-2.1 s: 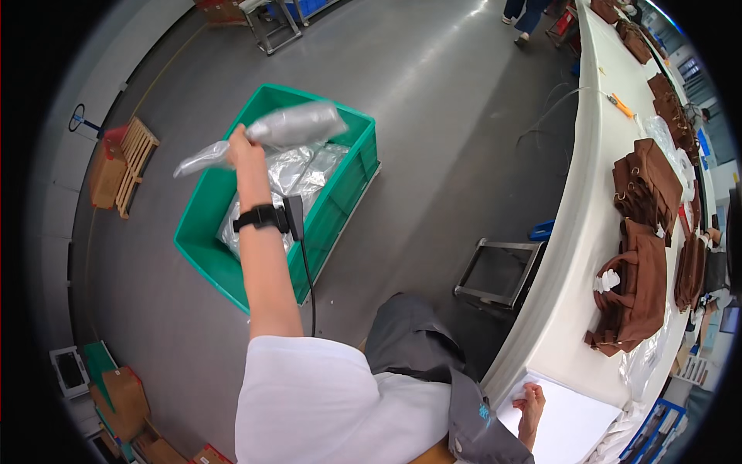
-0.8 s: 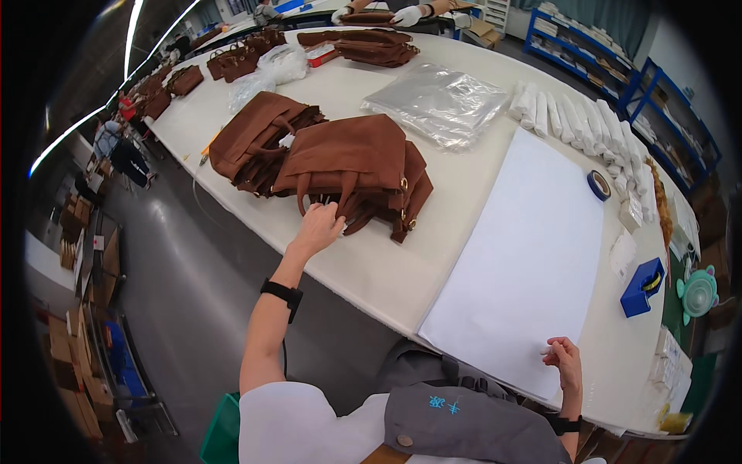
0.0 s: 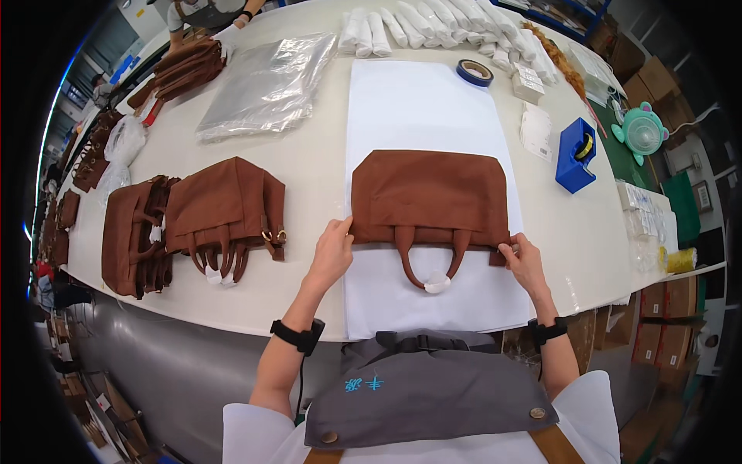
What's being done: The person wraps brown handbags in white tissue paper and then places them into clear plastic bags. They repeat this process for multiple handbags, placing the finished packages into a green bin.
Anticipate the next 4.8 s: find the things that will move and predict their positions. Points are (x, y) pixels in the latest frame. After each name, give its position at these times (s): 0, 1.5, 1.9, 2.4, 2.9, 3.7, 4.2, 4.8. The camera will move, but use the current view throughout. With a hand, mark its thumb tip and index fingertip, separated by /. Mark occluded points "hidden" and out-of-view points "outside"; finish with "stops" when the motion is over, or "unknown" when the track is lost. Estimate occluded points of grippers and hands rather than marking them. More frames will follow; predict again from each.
brown handbag: (429, 197) (425, 221) (429, 223) (428, 224) (434, 232) (434, 233) (433, 182) (437, 176)
white paper roll: hidden (423, 32) (477, 103) (425, 174) (433, 184) hidden hidden hidden
left hand: (350, 234)/(348, 216) (387, 204)/(386, 200) (379, 184)/(377, 172) (370, 171)/(371, 165) (374, 188)/(383, 179) (421, 187)/(398, 196) (431, 170)/(434, 138) (429, 181)/(427, 151)
right hand: (503, 246)/(510, 247) (455, 45)/(456, 42) (530, 140)/(523, 135) (501, 176)/(491, 171) (506, 190)/(492, 183) (471, 185)/(485, 191) (451, 141)/(464, 142) (444, 103)/(433, 95)

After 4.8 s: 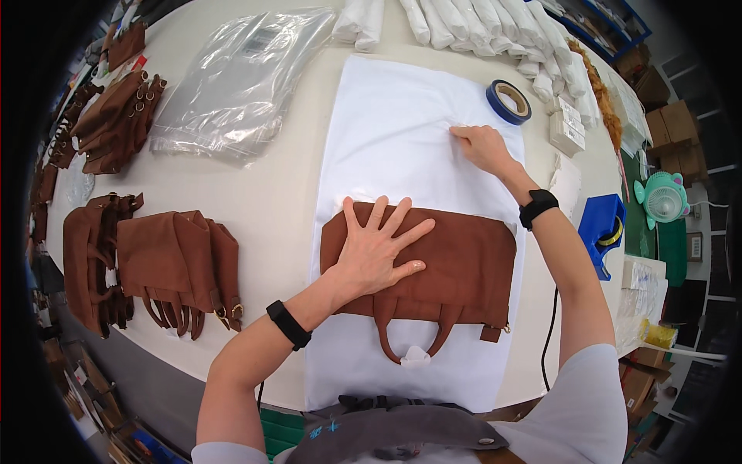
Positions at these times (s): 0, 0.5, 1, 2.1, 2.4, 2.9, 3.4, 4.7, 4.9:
white tissue paper sheet: (417, 174) (422, 163) (434, 243) (431, 305) (428, 334) (422, 296) (415, 267) (435, 251) (428, 263)
left hand: (421, 264)/(429, 223) (434, 256)/(440, 216) (435, 231)/(451, 198) (422, 318)/(440, 284) (417, 306)/(435, 280) (405, 299)/(432, 275) (288, 297)/(284, 263) (417, 325)/(429, 287) (414, 325)/(427, 288)
right hand: (464, 136)/(452, 121) (481, 124)/(485, 120) (484, 307)/(466, 274) (482, 358)/(493, 343) (481, 397)/(473, 383) (463, 296)/(468, 294) (455, 274)/(460, 276) (511, 327)/(512, 324) (512, 338)/(517, 327)

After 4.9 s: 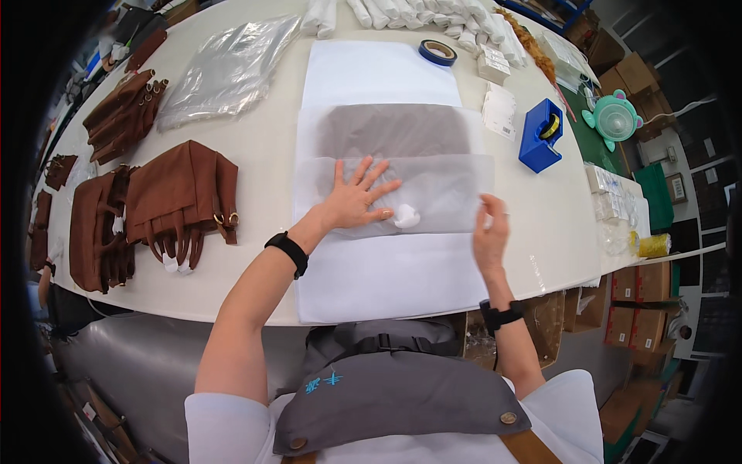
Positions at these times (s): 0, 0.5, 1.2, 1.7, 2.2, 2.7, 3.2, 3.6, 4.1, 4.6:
brown handbag: (397, 151) (397, 151) (397, 151) (397, 151) (389, 159) (398, 200) stops
white tissue paper sheet: (397, 172) (397, 172) (397, 172) (397, 172) (390, 176) (398, 220) (392, 217) stops
piece of clear tape: hidden (550, 150) (425, 153) (403, 155) hidden hidden hidden hidden hidden hidden
right hand: (481, 208)/(482, 197) (552, 150)/(550, 152) (432, 146)/(425, 150) (408, 160)/(407, 142) (465, 124)/(467, 127) (493, 183)/(494, 187) (500, 186)/(497, 190) (513, 152)/(509, 157) (493, 134)/(487, 137) (485, 127)/(481, 132)

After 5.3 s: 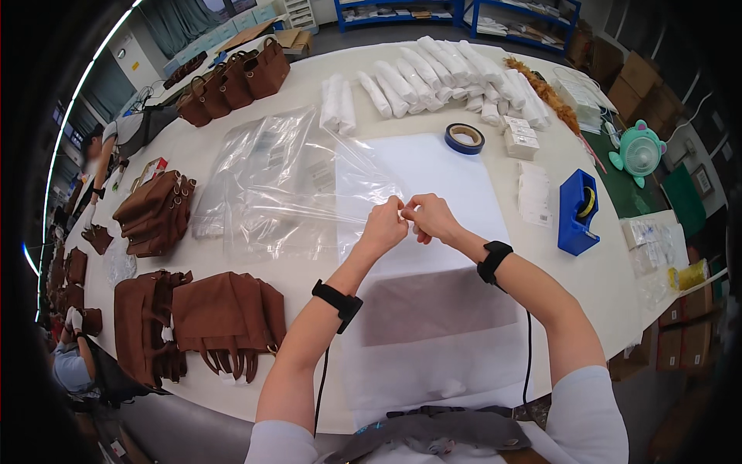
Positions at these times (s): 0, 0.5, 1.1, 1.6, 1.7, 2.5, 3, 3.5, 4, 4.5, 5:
brown handbag: (436, 325) (436, 325) (436, 325) (436, 325) (436, 325) (446, 328) (443, 328) (443, 331) (445, 332) (442, 335) (427, 222)
white tissue paper sheet: (436, 341) (436, 341) (436, 341) (436, 341) (436, 341) (443, 347) (442, 345) (440, 348) (443, 348) (439, 353) (430, 240)
clear plastic bag: (311, 191) (413, 192) (414, 194) (408, 201) (412, 200) (426, 243) (440, 263) (445, 286) (442, 300) (434, 349) (430, 279)
left hand: (401, 220)/(397, 208) (349, 202)/(344, 201) (341, 232)/(337, 242) (343, 224)/(349, 237) (361, 223)/(366, 242) (373, 311)/(360, 313) (365, 341)/(353, 308) (361, 355)/(350, 326) (355, 338)/(351, 334) (348, 421)/(350, 415) (366, 367)/(365, 362)
right hand: (408, 215)/(409, 217) (519, 182)/(516, 186) (505, 198)/(502, 210) (501, 214)/(501, 214) (511, 220)/(512, 217) (522, 277)/(528, 289) (537, 310)/(538, 321) (524, 329)/(532, 345) (526, 336)/(531, 350) (531, 380)/(529, 387) (533, 307)/(536, 318)

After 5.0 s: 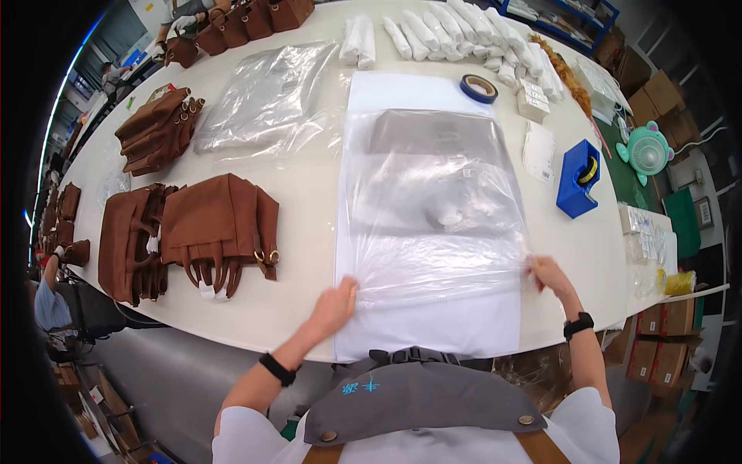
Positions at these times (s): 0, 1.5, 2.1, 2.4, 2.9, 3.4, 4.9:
brown handbag: (434, 157) (433, 154) (435, 161) (435, 161) (435, 161) (433, 162) (430, 138)
white tissue paper sheet: (434, 174) (430, 172) (433, 177) (433, 177) (433, 177) (431, 177) (427, 148)
clear plastic bag: (434, 197) (433, 189) (434, 206) (438, 209) (433, 208) (433, 188) (421, 155)
left hand: (353, 289)/(352, 285) (462, 238)/(462, 232) (366, 223)/(357, 227) (371, 236)/(360, 242) (349, 293)/(350, 280) (360, 259)/(369, 251) (436, 203)/(436, 196)
right hand: (527, 259)/(527, 272) (460, 208)/(470, 178) (442, 305)/(437, 296) (471, 311)/(468, 311) (546, 373)/(542, 383) (517, 238)/(507, 231) (471, 204)/(461, 212)

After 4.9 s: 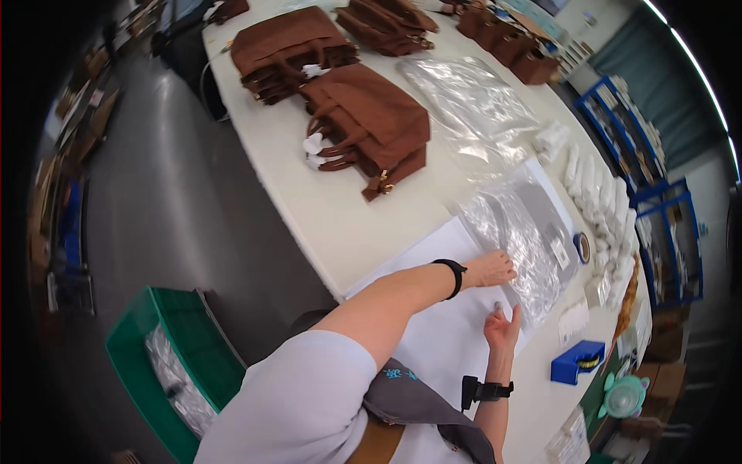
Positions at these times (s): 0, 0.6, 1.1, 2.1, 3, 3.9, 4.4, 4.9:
brown handbag: (527, 238) (500, 258) (130, 355) hidden hidden hidden hidden hidden
white tissue paper sheet: (519, 241) (499, 259) (133, 353) hidden hidden hidden hidden hidden
clear plastic bag: (519, 241) (482, 269) (135, 351) hidden hidden hidden hidden hidden
brown handbag: (369, 113) (369, 113) (369, 113) (363, 112) (488, 287) (467, 302) (465, 307) (459, 305)
white paper roll: hidden hidden hidden (576, 176) (576, 176) (576, 176) (586, 211) (476, 276)
left hand: (496, 277)/(500, 273) (495, 289)/(499, 277) (125, 356)/(119, 346) (329, 157)/(328, 144) (425, 240)/(437, 235) (458, 263)/(456, 263) (457, 263)/(454, 261) (482, 215)/(473, 221)
right hand: (512, 301)/(501, 299) (488, 358)/(475, 353) (376, 241)/(377, 246) (445, 377)/(444, 374) (484, 362)/(503, 351) (568, 204)/(572, 197) (597, 226)/(600, 226) (522, 323)/(526, 319)

